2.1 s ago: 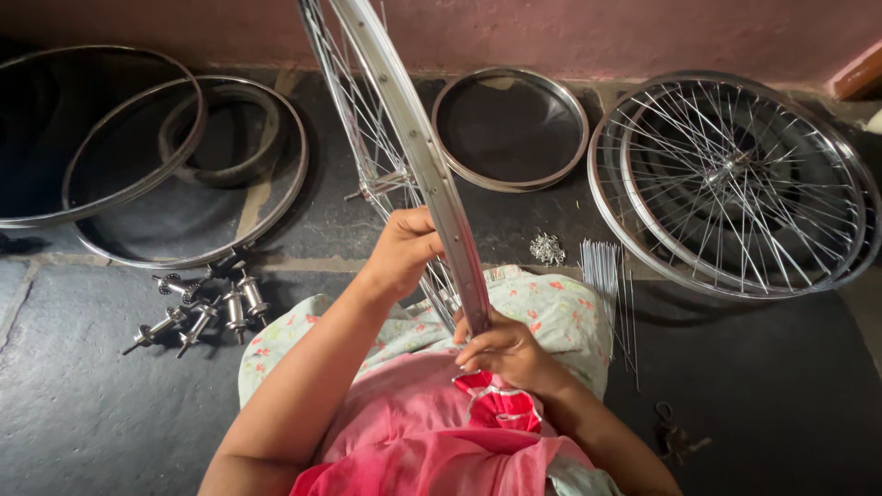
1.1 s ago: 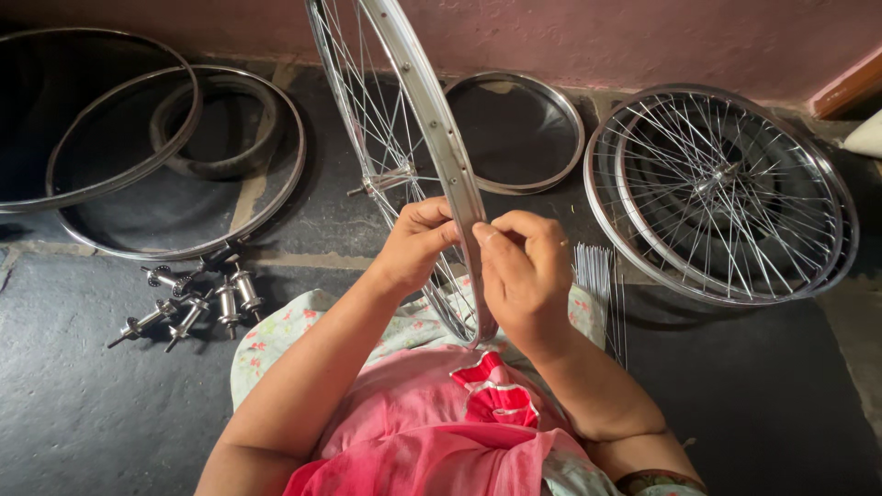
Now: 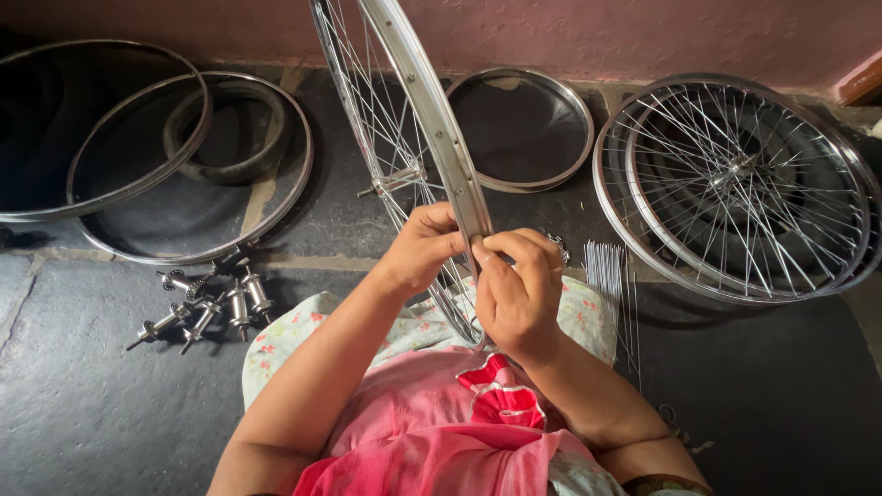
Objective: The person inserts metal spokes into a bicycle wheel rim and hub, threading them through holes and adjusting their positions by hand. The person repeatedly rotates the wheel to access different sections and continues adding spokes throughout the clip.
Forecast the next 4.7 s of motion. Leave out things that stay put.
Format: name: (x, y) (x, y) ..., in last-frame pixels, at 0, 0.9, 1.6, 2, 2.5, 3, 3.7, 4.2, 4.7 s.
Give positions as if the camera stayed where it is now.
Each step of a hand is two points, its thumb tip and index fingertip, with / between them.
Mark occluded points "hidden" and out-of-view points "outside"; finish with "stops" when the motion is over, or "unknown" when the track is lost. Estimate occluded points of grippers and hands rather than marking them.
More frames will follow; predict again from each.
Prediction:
partly laced silver bicycle wheel: (405, 171) (417, 161) (446, 162) (456, 164) (437, 170) (437, 167) (419, 164) stops
left hand: (470, 237)/(478, 230) (475, 240)/(489, 238) (490, 236)/(497, 236) (496, 240)/(497, 245) (483, 254)/(489, 251) (487, 253)/(496, 258) (474, 257)/(482, 261) (477, 259)/(487, 260) (473, 250)/(481, 245)
right hand: (486, 255)/(478, 242) (505, 263)/(493, 243) (517, 289)/(506, 241) (521, 289)/(515, 244) (516, 296)/(508, 254) (513, 299)/(504, 256) (496, 297)/(487, 260) stops

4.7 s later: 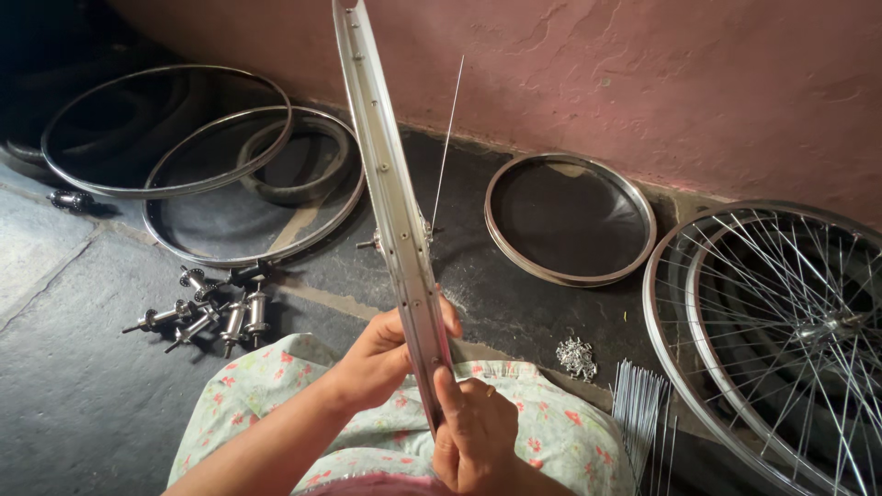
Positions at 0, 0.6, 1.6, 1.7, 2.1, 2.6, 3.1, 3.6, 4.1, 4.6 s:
partly laced silver bicycle wheel: (400, 231) (394, 230) (371, 219) (361, 217) (362, 223) (372, 231) (354, 235) (353, 238) (354, 229) (346, 236)
thin metal spoke: (448, 142) (448, 142) (448, 142) (448, 142) (448, 142) (448, 142) (409, 210) (304, 256) (308, 247) (266, 262)
left hand: (436, 344)/(450, 340) (426, 350)/(433, 362) (362, 342)/(341, 279) (323, 331)/(308, 270) (242, 355)/(241, 302) (237, 351)/(255, 294) (245, 349)/(253, 305) (251, 363)/(253, 322) (246, 381)/(247, 345) (252, 391)/(262, 351)
right hand: (451, 411)/(445, 368) (444, 416)/(441, 376) (377, 423)/(363, 402) (381, 413)/(363, 395) (440, 304)/(437, 285) (459, 291)/(482, 265) (418, 231)/(425, 194) (333, 262)/(295, 231) (323, 239)/(323, 230) (248, 271)/(318, 263)

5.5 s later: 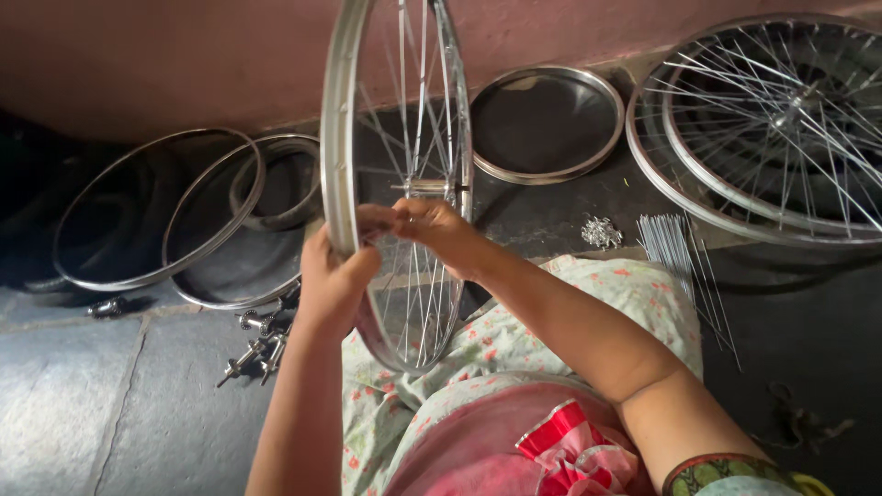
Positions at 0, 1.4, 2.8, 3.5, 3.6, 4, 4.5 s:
partly laced silver bicycle wheel: (408, 182) (375, 187) (405, 184) (413, 176) (421, 170) stops
left hand: (372, 255)/(392, 218) (334, 358)/(331, 320) (507, 280)/(492, 240) (492, 250)/(498, 236) (496, 248)/(505, 243) (503, 241)/(510, 238) (502, 237)/(513, 237)
right hand: (396, 224)/(389, 224) (598, 233)/(603, 232) (499, 351)/(498, 344) (527, 350)/(526, 342) (532, 346)/(530, 338) (543, 342)/(540, 332) (556, 245)/(550, 233)

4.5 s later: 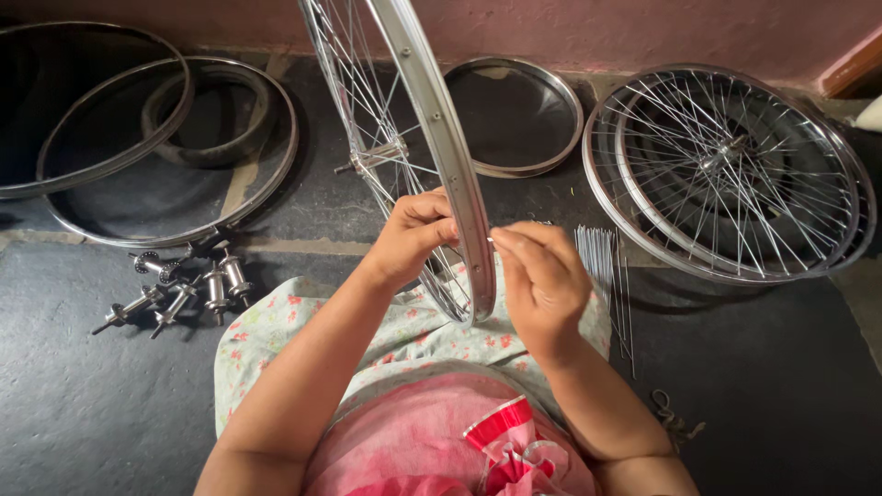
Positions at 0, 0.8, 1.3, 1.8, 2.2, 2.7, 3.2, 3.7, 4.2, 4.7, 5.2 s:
partly laced silver bicycle wheel: (397, 152) (390, 149) (390, 144) (387, 133) (386, 125) (358, 127) (356, 120) (346, 120) (351, 121) (346, 85) (324, 93)
left hand: (457, 226)/(465, 228) (457, 225)/(465, 223) (457, 230)/(468, 227) (453, 231)/(467, 222) (442, 248)/(452, 240) (393, 238)/(396, 262) (410, 236)/(408, 247) (398, 241)/(394, 260) (404, 238)/(391, 251) (314, 181)/(262, 118) (187, 176)/(148, 74)
right hand: (503, 242)/(501, 231) (476, 231)/(475, 224) (479, 242)/(475, 235) (478, 236)/(468, 226) (482, 260)/(483, 246) (431, 310)/(428, 302) (421, 317)/(416, 308) (398, 320)/(404, 310) (403, 314)/(406, 310) (371, 318)/(347, 296) (367, 307)/(350, 293)

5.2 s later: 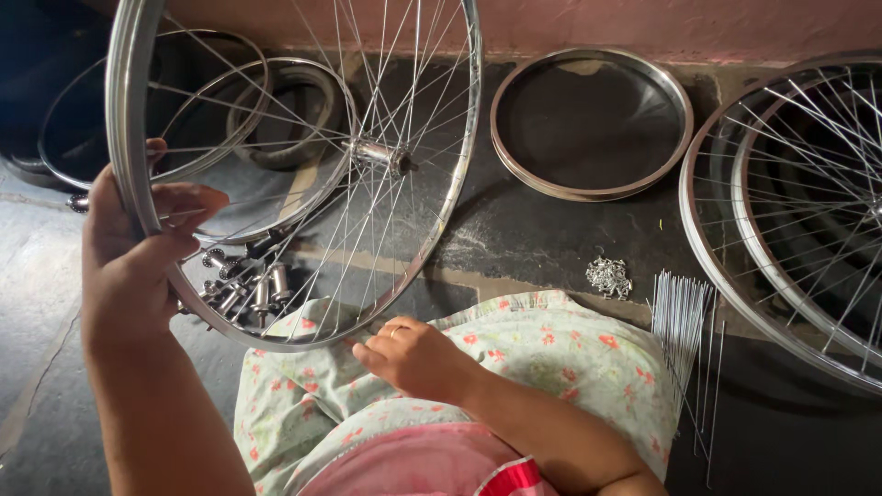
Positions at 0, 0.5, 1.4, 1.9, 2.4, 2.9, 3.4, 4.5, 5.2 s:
partly laced silver bicycle wheel: (338, 149) (336, 144) (322, 150) (303, 154) (298, 152) (300, 153) (287, 147) (283, 139) (306, 147)
left hand: (184, 249)/(157, 146) (173, 243)/(149, 142) (203, 259)/(165, 160) (206, 269)/(176, 175) (202, 270)/(180, 179) (198, 265)/(171, 173) (191, 269)/(161, 175) (192, 265)/(152, 182) (217, 271)/(186, 199)
right hand: (377, 365)/(361, 349) (370, 358)/(362, 345) (417, 247)/(403, 235) (407, 123)/(420, 129) (417, 117)/(425, 120) (393, 128)/(405, 130) (341, 155)/(319, 129) (280, 185)/(216, 150) (281, 184)/(226, 152)

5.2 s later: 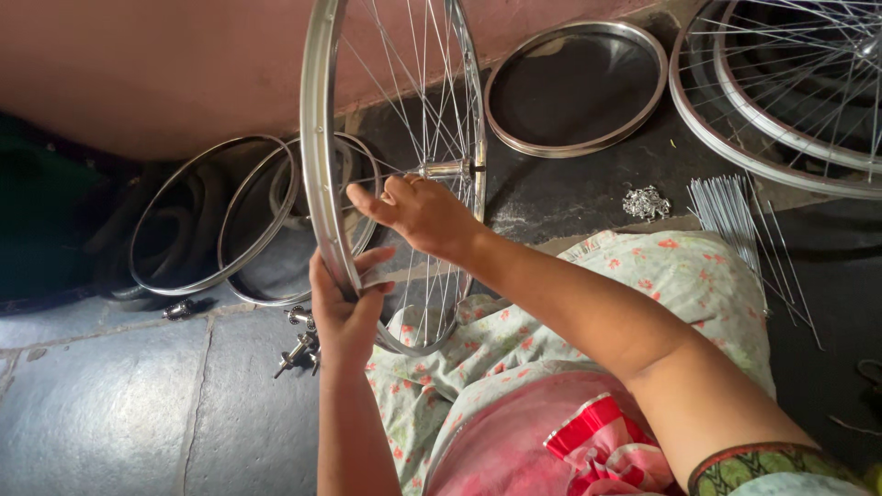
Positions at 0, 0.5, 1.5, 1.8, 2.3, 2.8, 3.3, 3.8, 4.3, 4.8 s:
partly laced silver bicycle wheel: (409, 168) (413, 163) (420, 168) (419, 165) (415, 170) (413, 165) (420, 165) stops
left hand: (370, 286)/(337, 236) (379, 292)/(350, 240) (389, 302)/(359, 247) (381, 302)/(350, 248) (369, 303)/(342, 251) (366, 303)/(337, 247) (372, 306)/(344, 250) (375, 304)/(350, 250) stops
right hand: (392, 208)/(356, 191) (412, 168)/(425, 164) (352, 185)/(375, 181) (344, 186)/(397, 176) (336, 196)/(412, 167) (356, 192)/(353, 186) (360, 184)/(355, 172) (355, 193)/(411, 178) (376, 231)/(360, 181) (439, 195)/(444, 192)

